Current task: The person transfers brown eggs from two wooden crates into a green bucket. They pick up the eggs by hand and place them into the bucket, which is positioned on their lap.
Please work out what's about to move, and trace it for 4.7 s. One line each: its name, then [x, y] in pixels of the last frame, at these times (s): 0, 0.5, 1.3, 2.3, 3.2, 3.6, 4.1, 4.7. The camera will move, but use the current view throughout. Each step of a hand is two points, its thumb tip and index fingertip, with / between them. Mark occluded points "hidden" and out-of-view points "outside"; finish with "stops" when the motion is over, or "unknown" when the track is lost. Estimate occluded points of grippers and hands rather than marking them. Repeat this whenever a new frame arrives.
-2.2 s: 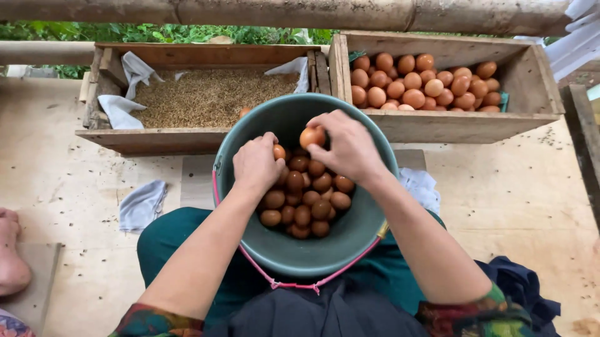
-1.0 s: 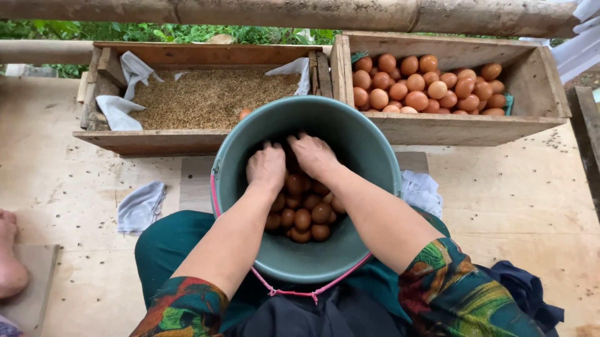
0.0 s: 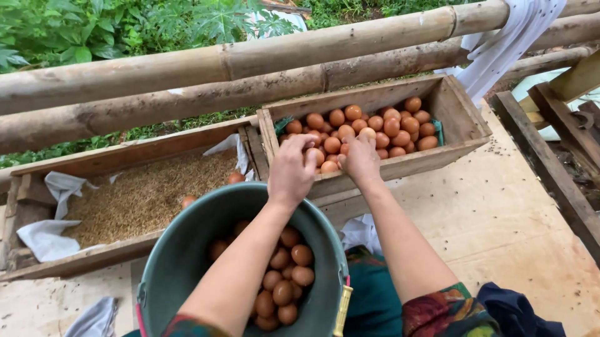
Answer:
brown egg: hidden hidden [312, 129] [209, 268] [228, 302] hidden hidden hidden
brown egg: hidden hidden [366, 136] [270, 306] hidden hidden hidden hidden
left hand: [314, 150]/[317, 140] [336, 154]/[321, 123] [324, 135]/[314, 111] [220, 285]/[210, 257] [236, 320]/[233, 289] [243, 335]/[250, 320] [256, 330]/[252, 301] [271, 327]/[255, 295]
right hand: [340, 158]/[345, 141] [339, 142]/[341, 130] [366, 131]/[369, 128] [270, 316]/[264, 295] [291, 302]/[286, 292] [278, 276]/[278, 259] [277, 278]/[277, 266] [267, 280]/[270, 271]

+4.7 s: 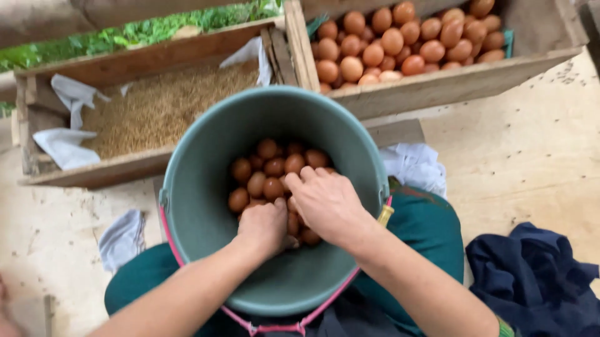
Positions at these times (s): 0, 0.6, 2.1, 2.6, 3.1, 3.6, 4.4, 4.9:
brown egg: hidden hidden [289, 31] [249, 211] [230, 205] [238, 207] hidden hidden
left hand: [294, 245]/[278, 214] [339, 59]/[336, 55] [296, 48]/[274, 9] [259, 226]/[242, 205] [241, 216]/[222, 197] [247, 219]/[226, 203] [220, 217]/[220, 195] [235, 208]/[238, 191]
right hand: [294, 197]/[297, 188] [348, 59]/[354, 47] [378, 22]/[393, 12] [280, 247]/[271, 228] [285, 245]/[281, 239] [251, 198]/[243, 186] [255, 228]/[253, 216] [258, 217]/[257, 206]

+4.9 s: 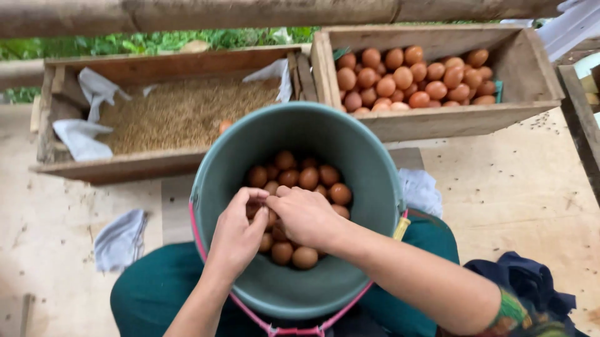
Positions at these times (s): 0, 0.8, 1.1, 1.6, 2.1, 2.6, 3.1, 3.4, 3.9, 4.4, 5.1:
brown egg: hidden [351, 71] [350, 67] [353, 55] [303, 49] [244, 165] [229, 165] [243, 170] [251, 178] [259, 184] hidden
brown egg: hidden hidden hidden [386, 80] [387, 76] [311, 126] hidden hidden hidden hidden hidden
left hand: [265, 211]/[268, 195] [347, 85]/[347, 67] [354, 82]/[351, 50] [358, 71]/[356, 50] [323, 53]/[306, 25] [258, 174]/[239, 158] [250, 167]/[221, 148] [258, 181]/[239, 157] [263, 190]/[244, 171] [251, 192]/[251, 168] [253, 167]/[249, 161]
right hand: [280, 223]/[279, 213] [362, 89]/[365, 68] [360, 69]/[368, 56] [383, 83]/[390, 75] [385, 83]/[390, 67] [308, 140]/[306, 113] [244, 204]/[252, 193] [255, 197]/[255, 190] [263, 176]/[253, 157] [259, 185]/[256, 174] [212, 219]/[227, 205]

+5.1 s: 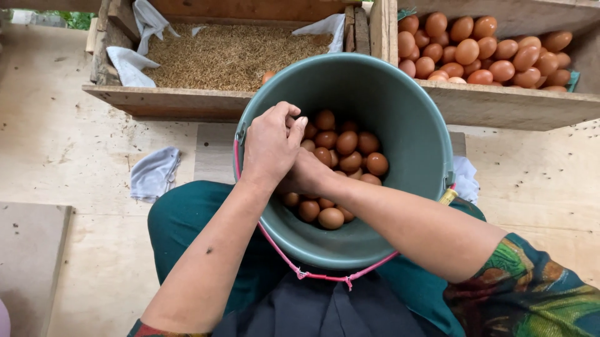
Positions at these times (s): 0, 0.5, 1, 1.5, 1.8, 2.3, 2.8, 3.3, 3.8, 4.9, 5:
brown egg: hidden hidden hidden hidden hidden [388, 44] [373, 46] [369, 42] [316, 70] hidden hidden
brown egg: hidden hidden hidden hidden hidden hidden [461, 50] [512, 14] [339, 116] hidden hidden
left hand: [303, 119]/[298, 113] [304, 122]/[303, 115] [302, 108]/[309, 105] [324, 117]/[326, 110] [383, 59]/[388, 49] [408, 55]/[408, 14] [387, 59]/[378, 20] [381, 55]/[374, 17] [326, 78]/[320, 52] [314, 146]/[317, 135] [315, 144]/[315, 134]
right hand: [252, 167]/[265, 157] [267, 162]/[279, 163] [329, 143]/[325, 144] [407, 43]/[415, 27] [398, 48]/[412, 32] [396, 47]/[403, 22] [456, 53]/[471, 38] [503, 17]/[531, 0] [339, 125]/[343, 107] [351, 115]/[347, 104] [350, 115]/[348, 106]

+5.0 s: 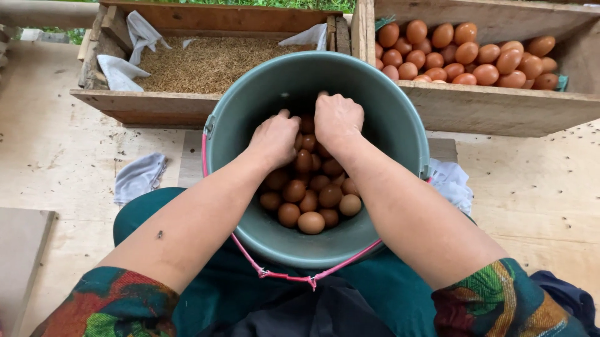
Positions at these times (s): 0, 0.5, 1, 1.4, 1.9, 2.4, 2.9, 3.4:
brown egg: hidden hidden hidden hidden hidden [397, 12] [395, 2] outside
brown egg: hidden hidden hidden hidden hidden hidden [411, 26] [455, 5]
left hand: [292, 142]/[294, 132] [300, 134]/[297, 123] [401, 1]/outside [383, 48]/[378, 28] [385, 30]/[384, 7] [402, 24]/outside [396, 18]/outside outside
right hand: [329, 113]/[328, 106] [321, 102]/[320, 100] [388, 51]/[394, 47] [410, 35]/[412, 30] [385, 41]/[393, 19] outside/[402, 5] [403, 31]/[424, 16] [447, 4]/outside

